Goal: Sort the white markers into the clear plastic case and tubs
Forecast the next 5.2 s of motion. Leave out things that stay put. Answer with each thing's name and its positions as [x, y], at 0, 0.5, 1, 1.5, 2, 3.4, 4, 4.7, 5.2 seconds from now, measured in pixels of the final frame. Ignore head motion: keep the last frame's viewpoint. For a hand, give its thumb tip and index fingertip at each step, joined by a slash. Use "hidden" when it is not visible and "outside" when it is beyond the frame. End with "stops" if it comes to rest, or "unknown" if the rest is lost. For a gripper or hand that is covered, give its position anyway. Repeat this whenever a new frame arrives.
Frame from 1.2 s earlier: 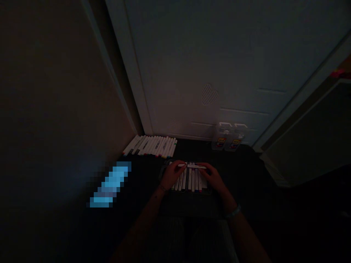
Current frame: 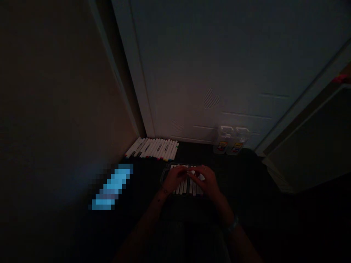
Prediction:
white marker with dark band: [191, 172] [190, 173] [189, 171] [197, 172] [199, 172] [209, 180] [205, 181] stops
left hand: [188, 175]/[190, 171] [188, 175]/[191, 170] [186, 170]/[188, 168] [196, 176]/[198, 172] [199, 176]/[200, 168] [206, 201]/[205, 180] stops
right hand: [191, 176]/[189, 171] [191, 178]/[190, 174] [197, 175]/[194, 171] [192, 179]/[188, 174] [194, 177]/[191, 174] [212, 189]/[209, 179] [206, 194]/[204, 182] [204, 195]/[203, 185] [204, 194]/[203, 186]

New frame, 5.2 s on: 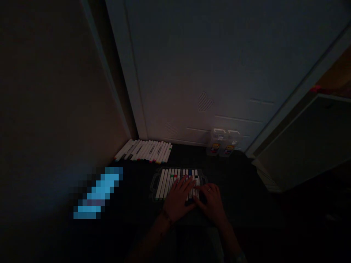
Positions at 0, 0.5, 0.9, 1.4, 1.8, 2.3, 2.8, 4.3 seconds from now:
left hand: [197, 204]/[197, 182] [196, 203]/[201, 189] [196, 204]/[202, 198] [194, 208]/[202, 203] [194, 210]/[202, 203] [195, 209]/[203, 203] [195, 209]/[203, 203] [195, 210]/[197, 191]
right hand: [197, 197]/[196, 188] [208, 187]/[206, 178] [206, 187]/[203, 176] [205, 187]/[201, 177] [204, 188]/[200, 178] [204, 188]/[200, 178] [203, 188]/[200, 178] [202, 189]/[197, 181]

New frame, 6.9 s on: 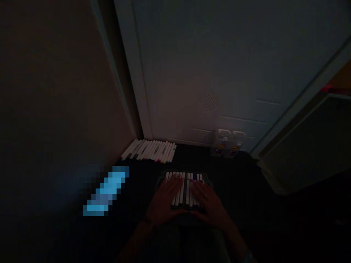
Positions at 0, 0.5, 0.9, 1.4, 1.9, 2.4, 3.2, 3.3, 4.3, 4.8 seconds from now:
white marker with green band: [173, 153] [173, 153] [173, 153] [173, 153] [173, 153] [173, 153] [177, 153] [180, 154] [204, 174] [205, 176]
left hand: [185, 211]/[185, 182] [186, 209]/[186, 186] [182, 214]/[188, 200] [188, 205]/[187, 186] [184, 208]/[185, 189] [178, 166]/[177, 159] [176, 158]/[178, 157] [179, 158]/[180, 157] [198, 181]/[200, 180] [201, 185]/[201, 180]
right hand: [194, 212]/[192, 189] [195, 210]/[188, 195] [197, 216]/[187, 209] [196, 211]/[191, 193] [195, 219]/[186, 206] [212, 189]/[212, 180] [217, 188]/[211, 182] [217, 188]/[211, 183] [211, 167]/[204, 164] [210, 168]/[205, 167]

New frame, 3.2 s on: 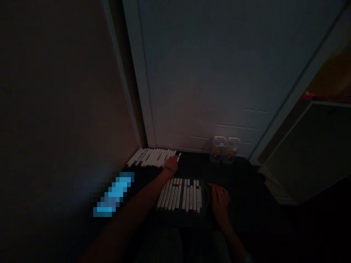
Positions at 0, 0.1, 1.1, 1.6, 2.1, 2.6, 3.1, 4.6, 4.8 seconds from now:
white marker with green band: [178, 160] [180, 161] [201, 177] [202, 179] [197, 186] [196, 190] stops
left hand: [177, 165]/[178, 164] [179, 165]/[180, 164] [196, 185]/[198, 184] [199, 188]/[199, 184] [194, 197]/[196, 192] [196, 203]/[194, 207] [198, 199]/[195, 204] [201, 206]/[195, 208] [200, 206]/[195, 209]
right hand: [214, 191]/[209, 186] [214, 191]/[209, 187] [207, 171]/[202, 169] [207, 172]/[203, 172] [203, 175]/[200, 174] [200, 177]/[198, 177] [203, 174]/[198, 173] [201, 178]/[196, 175] [202, 177]/[196, 175]

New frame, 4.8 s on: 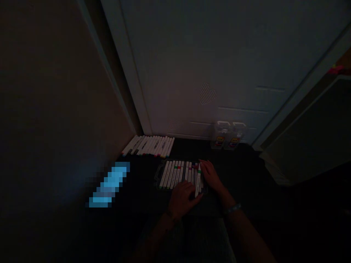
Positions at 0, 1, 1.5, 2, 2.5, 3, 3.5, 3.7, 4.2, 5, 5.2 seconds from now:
white marker with green band: [198, 180] [199, 177] [195, 173] [196, 173] [188, 179] [185, 173] stops
left hand: [201, 195]/[195, 197] [198, 192]/[194, 197] [191, 183]/[189, 188] [192, 184]/[191, 178] [186, 180]/[188, 177] [170, 177]/[171, 172] stops
right hand: [202, 165]/[196, 163] [205, 162]/[200, 164] [204, 163]/[200, 162] [208, 164]/[202, 159] [192, 181]/[189, 177] [196, 174]/[193, 170] [196, 175]/[194, 172] stops

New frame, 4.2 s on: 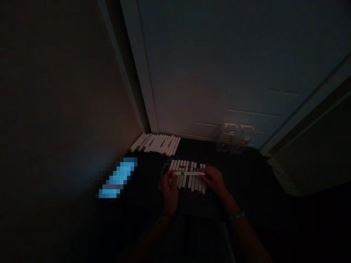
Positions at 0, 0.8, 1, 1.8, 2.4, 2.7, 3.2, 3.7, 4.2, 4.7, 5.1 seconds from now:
white marker with green band: [190, 173] [191, 174] [190, 173] [191, 175] [197, 164] [196, 163] [201, 166] [202, 168] [200, 162] [197, 165] [198, 166]
left hand: [175, 176]/[175, 173] [175, 176]/[176, 174] [175, 176]/[176, 172] [175, 176]/[176, 174] [189, 161]/[188, 159] [189, 160]/[190, 158] [204, 166]/[207, 161] [204, 168]/[207, 164] [201, 165]/[199, 155] [198, 160]/[201, 157] [197, 160]/[202, 158]
right hand: [200, 176]/[198, 172] [202, 175]/[200, 174] [201, 176]/[200, 173] [202, 175]/[201, 176] [209, 166]/[207, 173] [205, 167]/[203, 167] [200, 173]/[200, 167] [200, 172]/[199, 166] [200, 173]/[200, 169] [201, 174]/[199, 172] [200, 174]/[200, 164]

